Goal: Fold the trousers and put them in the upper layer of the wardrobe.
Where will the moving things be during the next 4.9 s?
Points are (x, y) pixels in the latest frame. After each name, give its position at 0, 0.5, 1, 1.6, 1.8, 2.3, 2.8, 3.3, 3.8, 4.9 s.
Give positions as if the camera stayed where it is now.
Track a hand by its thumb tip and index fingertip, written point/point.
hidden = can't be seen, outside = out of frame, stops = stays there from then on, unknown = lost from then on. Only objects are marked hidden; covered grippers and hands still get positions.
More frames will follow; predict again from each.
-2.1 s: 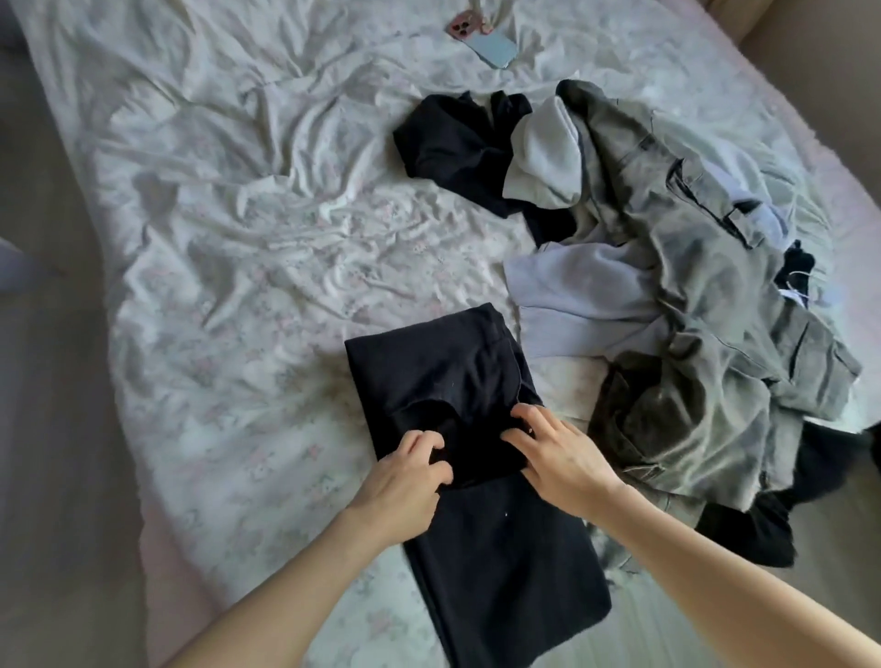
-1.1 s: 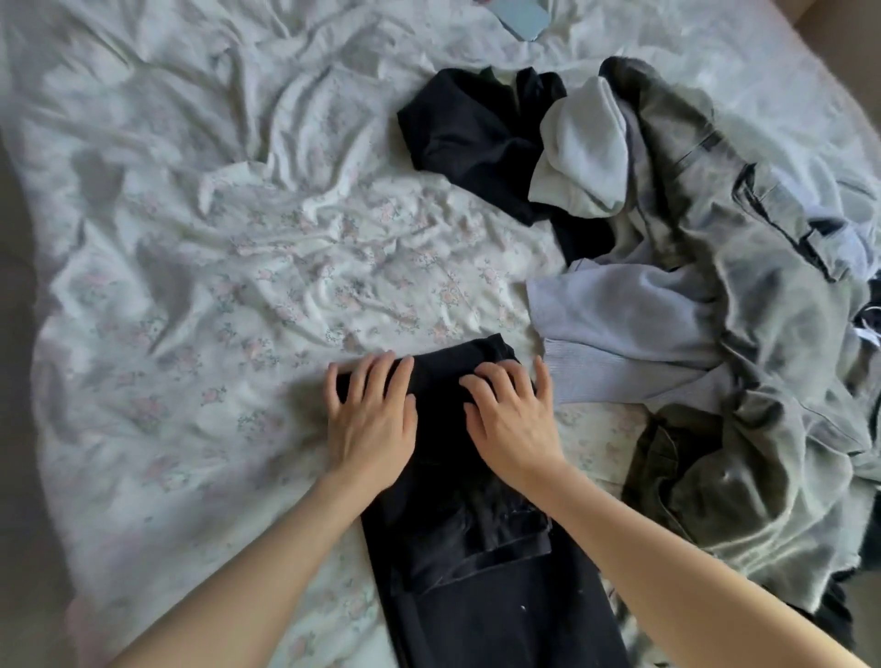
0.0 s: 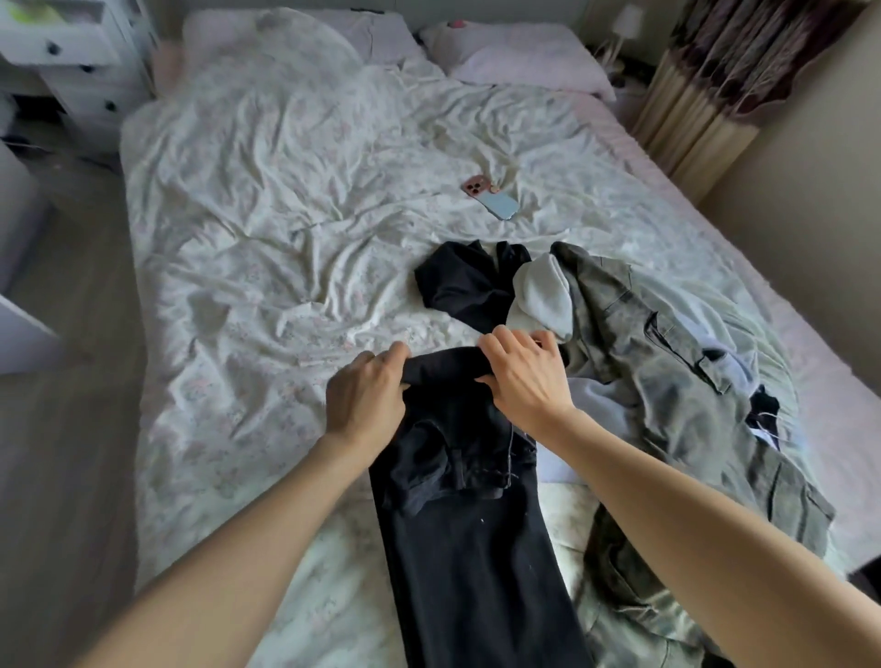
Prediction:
black trousers: (468, 510) (502, 647) (503, 666) (500, 627) (496, 632) (500, 624) (466, 520) (461, 541) (460, 555) (461, 550)
left hand: (393, 384)/(396, 364) outside/(455, 611) outside/(455, 635) (441, 530)/(425, 495) (444, 556)/(415, 519) (450, 543)/(440, 505) (395, 418)/(408, 389) outside/(449, 654) (450, 540)/(452, 485) (475, 496)/(464, 450)
right hand: (479, 369)/(482, 345) (565, 614)/(534, 564) (550, 642)/(540, 618) (545, 498)/(546, 497) (490, 533)/(468, 479) (501, 516)/(499, 504) (521, 405)/(507, 389) (565, 644)/(544, 627) (485, 555)/(489, 507) (504, 583)/(548, 609)

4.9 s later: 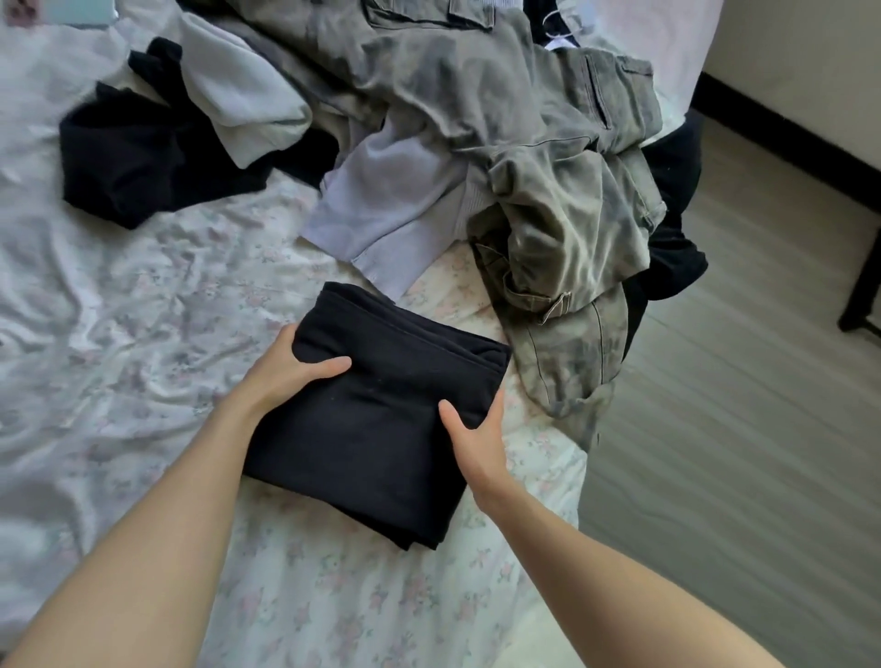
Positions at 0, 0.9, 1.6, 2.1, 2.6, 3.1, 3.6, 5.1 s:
right hand: (438, 398)/(492, 373) outside/(164, 427) unknown

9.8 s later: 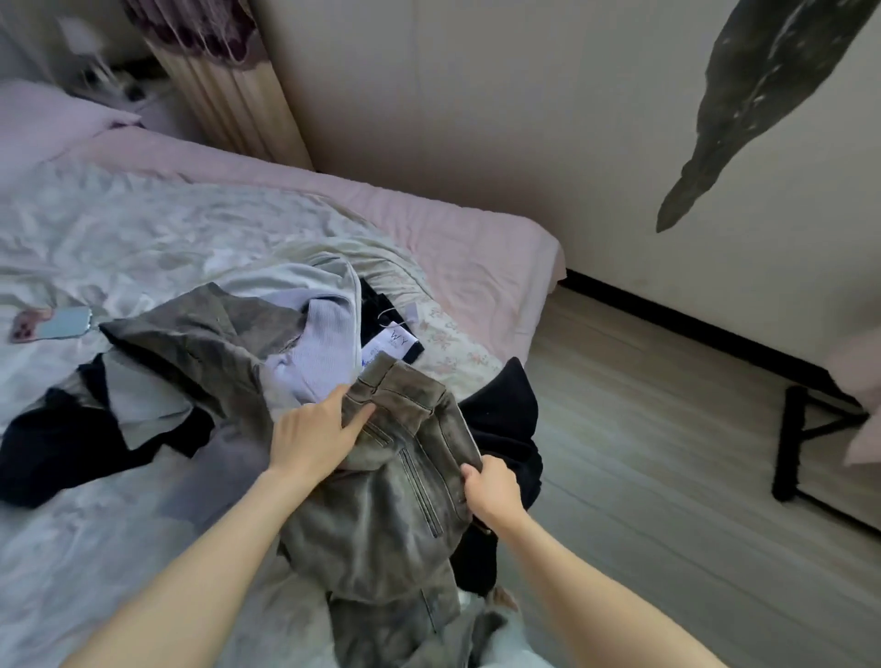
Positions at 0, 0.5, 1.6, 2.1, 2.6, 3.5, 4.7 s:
camouflage cargo trousers: (351, 489) outside hidden hidden hidden hidden outside
left hand: (371, 401)/(348, 383) outside unknown
right hand: (465, 462)/(465, 473) outside unknown

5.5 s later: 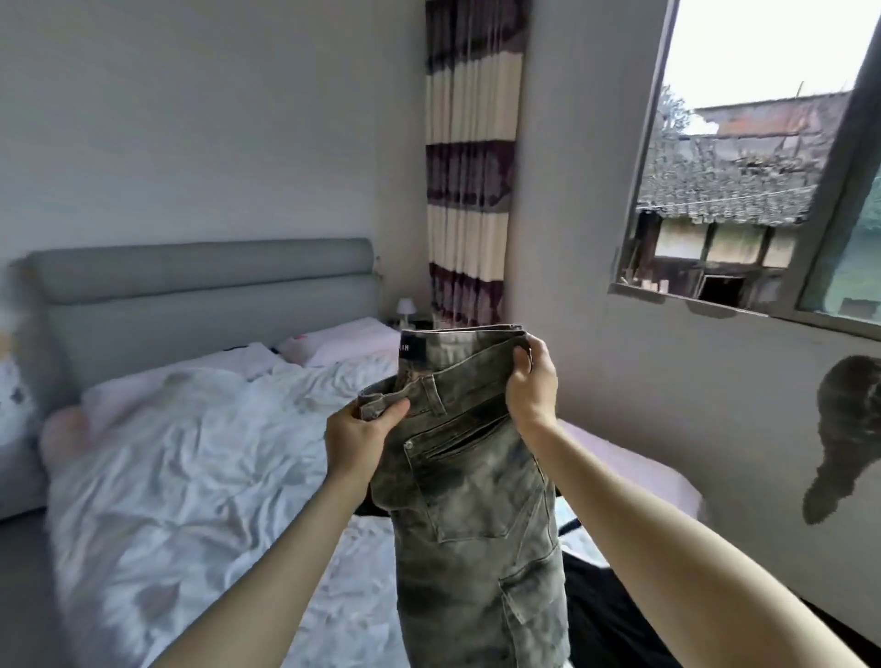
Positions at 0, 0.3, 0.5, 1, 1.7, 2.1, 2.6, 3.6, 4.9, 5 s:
camouflage cargo trousers: (475, 523) (368, 573) (390, 623) (390, 623) (392, 637) (373, 663) (373, 663) outside outside outside
left hand: (409, 401)/(398, 398) (310, 446)/(276, 437) (322, 504)/(299, 493) (423, 644)/(426, 623) (476, 646)/(476, 643) (429, 610)/(428, 585) (323, 570)/(310, 548) (354, 651)/(371, 637) (350, 614)/(341, 601) (350, 613)/(339, 589)
right hand: (520, 353)/(514, 339) (396, 424)/(399, 405) (402, 488)/(403, 474) outside outside outside/(476, 642) (358, 573)/(359, 552) (422, 561)/(425, 566) (392, 577)/(372, 561) (391, 558)/(379, 557)

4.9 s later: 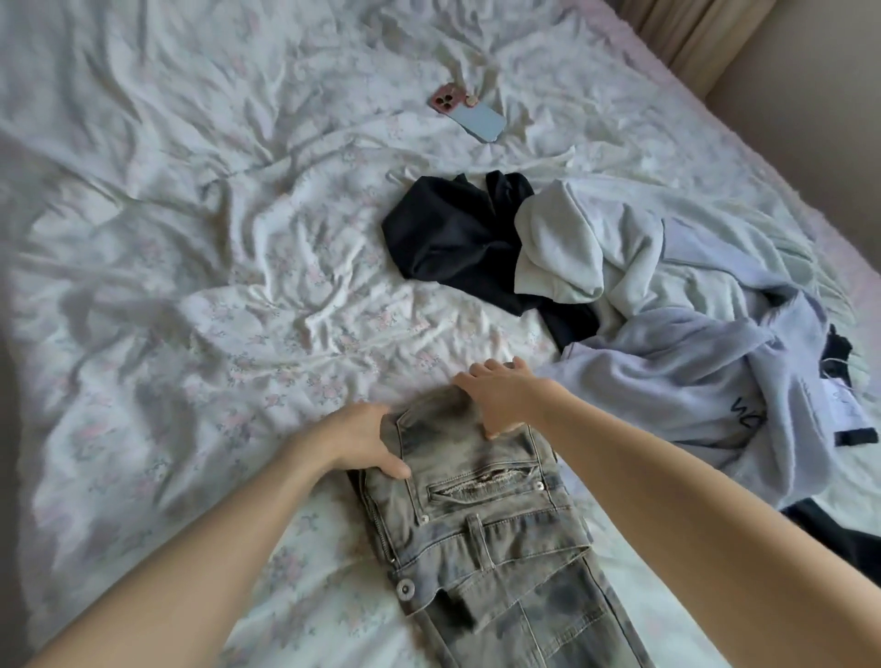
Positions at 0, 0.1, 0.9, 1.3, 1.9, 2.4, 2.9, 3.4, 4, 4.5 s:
camouflage cargo trousers: (489, 537) (491, 533) (537, 559) (540, 612) (524, 611) (526, 594) (504, 505) (495, 511) (482, 545) (466, 541)
left hand: (409, 475)/(397, 424) (409, 475)/(397, 409) (462, 558)/(471, 515) outside (485, 520)/(454, 454) (484, 537)/(466, 494) (438, 382)/(448, 344) outside (510, 516)/(482, 444) (499, 496)/(488, 455)
right hand: (490, 427)/(458, 379) (500, 402)/(474, 385) (623, 475)/(606, 442) outside/(624, 635) (549, 487)/(510, 427) (541, 493)/(523, 467) (543, 377)/(539, 332) outside/(643, 648) outside/(667, 667) (613, 630)/(630, 615)

